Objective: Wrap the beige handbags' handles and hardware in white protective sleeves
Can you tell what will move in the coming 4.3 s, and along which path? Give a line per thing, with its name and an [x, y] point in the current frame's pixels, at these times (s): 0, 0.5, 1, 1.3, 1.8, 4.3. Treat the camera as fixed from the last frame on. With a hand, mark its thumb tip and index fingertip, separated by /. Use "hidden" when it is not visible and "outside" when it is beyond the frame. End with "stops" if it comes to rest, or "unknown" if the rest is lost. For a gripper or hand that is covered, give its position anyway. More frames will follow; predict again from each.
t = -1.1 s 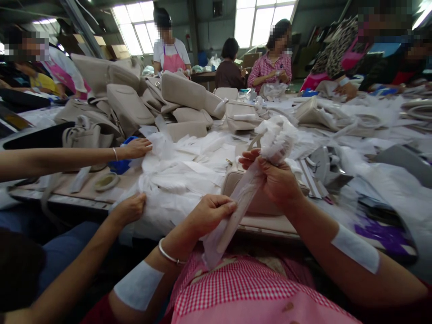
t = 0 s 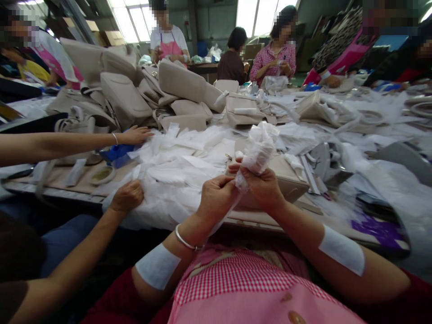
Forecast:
long white protective sleeve: [254, 162] [258, 160] [254, 161] [263, 151] [264, 153] [277, 150]
left hand: [237, 184]/[241, 184] [241, 188]/[241, 187] [239, 187]/[240, 196] [236, 192]/[232, 206] [238, 195]/[230, 210] [235, 198]/[229, 201]
right hand: [239, 169]/[237, 165] [243, 165]/[241, 166] [237, 174]/[233, 174] [242, 161]/[241, 158] [245, 161]/[244, 157] [275, 146]/[269, 144]

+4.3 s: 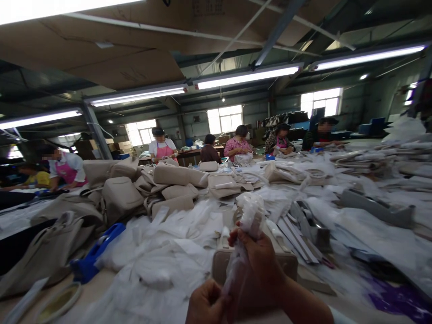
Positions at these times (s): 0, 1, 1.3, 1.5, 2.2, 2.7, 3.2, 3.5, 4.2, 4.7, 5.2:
long white protective sleeve: [248, 227] [235, 231] [232, 235] [232, 234] [231, 236] [227, 241] [224, 245] [229, 240] [226, 246] [227, 244] [228, 241]
left hand: [228, 295]/[223, 303] [224, 279]/[229, 281] [225, 276]/[226, 282] [221, 278]/[223, 279] [228, 288]/[232, 298] [231, 296]/[235, 315] [229, 281]/[236, 302] [230, 295]/outside [234, 291]/[240, 314] [233, 285]/[241, 307] [231, 286]/[236, 303]
right hand: [238, 229]/[237, 225] [223, 247]/[222, 244] [219, 262]/[218, 259] [222, 258]/[221, 256] [221, 256]/[220, 256] [224, 254]/[229, 260] [220, 273]/[228, 286] [226, 260]/[232, 269] [221, 270]/[227, 281] [224, 273]/[229, 286] [224, 267]/[231, 278]

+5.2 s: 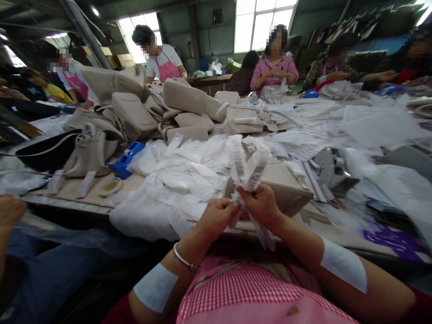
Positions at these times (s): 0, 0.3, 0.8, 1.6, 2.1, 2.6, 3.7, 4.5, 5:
beige handbag with long straps: [278, 186] [278, 186] [278, 186] [278, 186] [278, 186] [278, 186] [278, 186] [278, 186] [265, 190]
long white protective sleeve: [246, 169] [249, 166] [245, 169] [237, 171] [238, 166] [242, 165] [256, 147] [253, 179] [237, 170]
left hand: [243, 202]/[245, 213] [240, 206]/[241, 221] [246, 211]/[247, 219] [226, 205]/[227, 219] [221, 187]/[226, 184] [232, 201]/[235, 213] [212, 195]/[213, 206] unknown
right hand: [238, 188]/[242, 197] [239, 185]/[242, 193] [242, 180]/[235, 188] [248, 168]/[239, 176] [234, 192]/[235, 196] [230, 180]/[239, 189] [260, 163]/[246, 167] [248, 168]/[250, 175] [273, 117]/[267, 121]

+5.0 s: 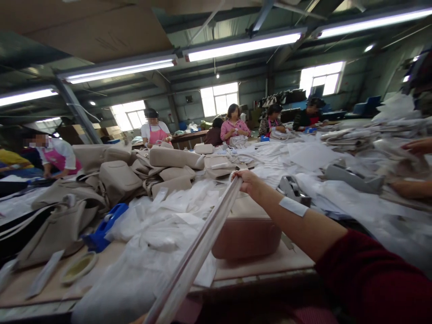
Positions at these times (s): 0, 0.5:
long white protective sleeve: [219, 212] [187, 152]

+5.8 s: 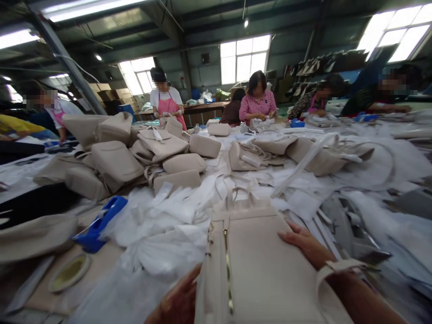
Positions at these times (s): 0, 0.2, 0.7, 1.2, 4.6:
beige handbag with gold zipper: [257, 270] [261, 316] outside outside outside
left hand: [180, 301]/[205, 267] outside/[218, 303] outside outside outside
right hand: [277, 233]/[267, 224] [286, 270]/[281, 260] unknown

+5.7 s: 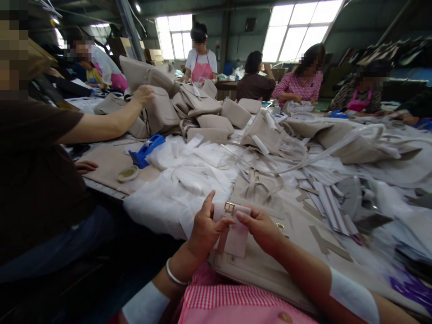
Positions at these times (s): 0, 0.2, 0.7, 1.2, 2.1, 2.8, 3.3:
small white wrapping sheet: [234, 229] [236, 230] [236, 228] [236, 221] [245, 215] [253, 216] hidden
left hand: [232, 217]/[211, 191] [238, 222]/[222, 186] [241, 223]/[238, 190] [240, 209]/[245, 221] [249, 223]/[246, 225] [256, 219]/[248, 229] unknown
right hand: [235, 213]/[229, 212] [231, 208]/[232, 216] [231, 206]/[233, 210] [235, 205]/[239, 214] [247, 215]/[248, 216] [351, 193]/[346, 190] [390, 197]/[386, 199]

